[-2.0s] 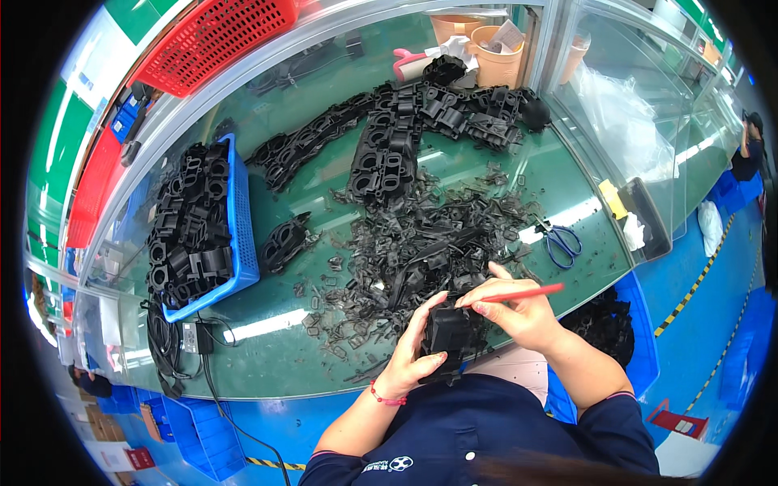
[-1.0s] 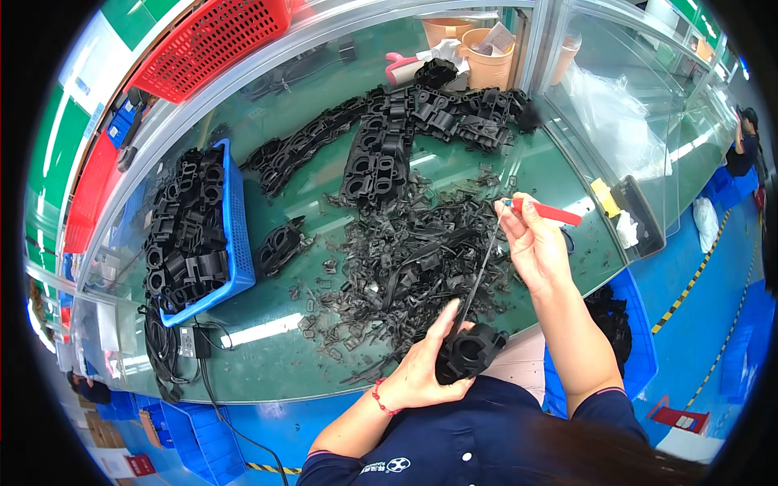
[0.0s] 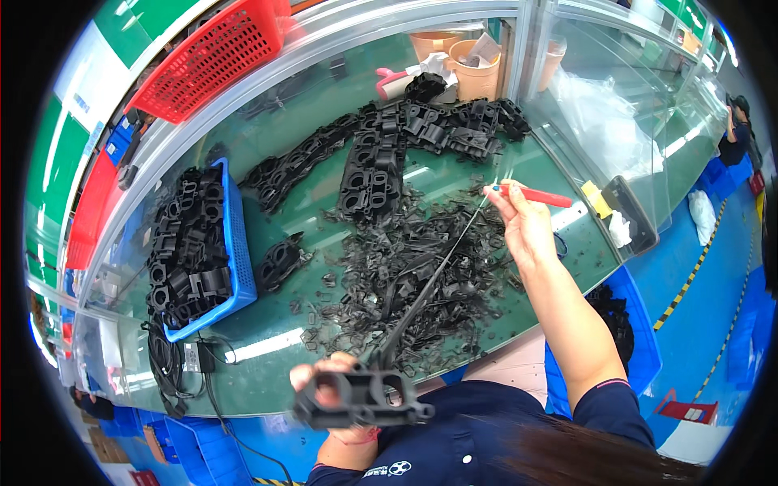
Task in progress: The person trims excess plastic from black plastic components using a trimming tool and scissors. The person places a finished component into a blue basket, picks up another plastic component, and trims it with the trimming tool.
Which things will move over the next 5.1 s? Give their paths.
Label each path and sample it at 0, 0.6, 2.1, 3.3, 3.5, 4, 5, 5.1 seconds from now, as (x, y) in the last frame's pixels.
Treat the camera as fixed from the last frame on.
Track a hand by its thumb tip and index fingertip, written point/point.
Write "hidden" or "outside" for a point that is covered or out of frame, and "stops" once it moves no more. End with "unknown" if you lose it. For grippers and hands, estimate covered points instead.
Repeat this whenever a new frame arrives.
black molded plastic component: (360, 399) (378, 342) (399, 356) (408, 325) (415, 328) (423, 341) (417, 352) (417, 345)
red trimming tool: (532, 196) (471, 313) (476, 316) (510, 288) (505, 303) (511, 316) (507, 310) (521, 306)
left hand: (339, 410)/(304, 372) (351, 353)/(373, 311) (386, 374)/(381, 317) (395, 338)/(389, 299) (414, 343)/(398, 307) (427, 362)/(408, 313) (406, 362)/(409, 335) (404, 358)/(407, 331)
right hand: (516, 184)/(502, 183) (448, 350)/(434, 352) (446, 330)/(428, 329) (471, 300)/(459, 295) (467, 317)/(452, 310) (470, 326)/(459, 319) (479, 306)/(473, 297) (481, 305)/(475, 299)

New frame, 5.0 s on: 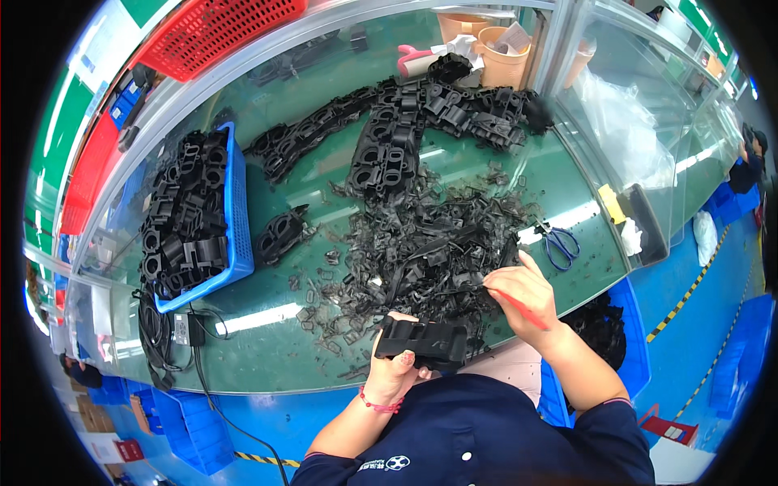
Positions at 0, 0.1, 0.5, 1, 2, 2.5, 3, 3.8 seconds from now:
black molded plastic component: (422, 343) (423, 335) (431, 334) (431, 337) (445, 343) (448, 349) (445, 341) (451, 353)
red trimming tool: (519, 307) (535, 305) (513, 320) (514, 306) (517, 319) (511, 345) (515, 319) (504, 321)
left hand: (412, 353)/(414, 324) (409, 348)/(412, 319) (402, 340)/(416, 316) (405, 337)/(419, 317) (451, 360)/(430, 319) (455, 362)/(432, 326) (451, 357)/(427, 319) (460, 368)/(444, 332)
right hand: (491, 300)/(486, 290) (494, 299)/(489, 292) (480, 321)/(466, 307) (484, 289)/(480, 287) (484, 329)/(469, 317) (467, 340)/(459, 337) (477, 330)/(465, 326) (464, 333)/(453, 327)

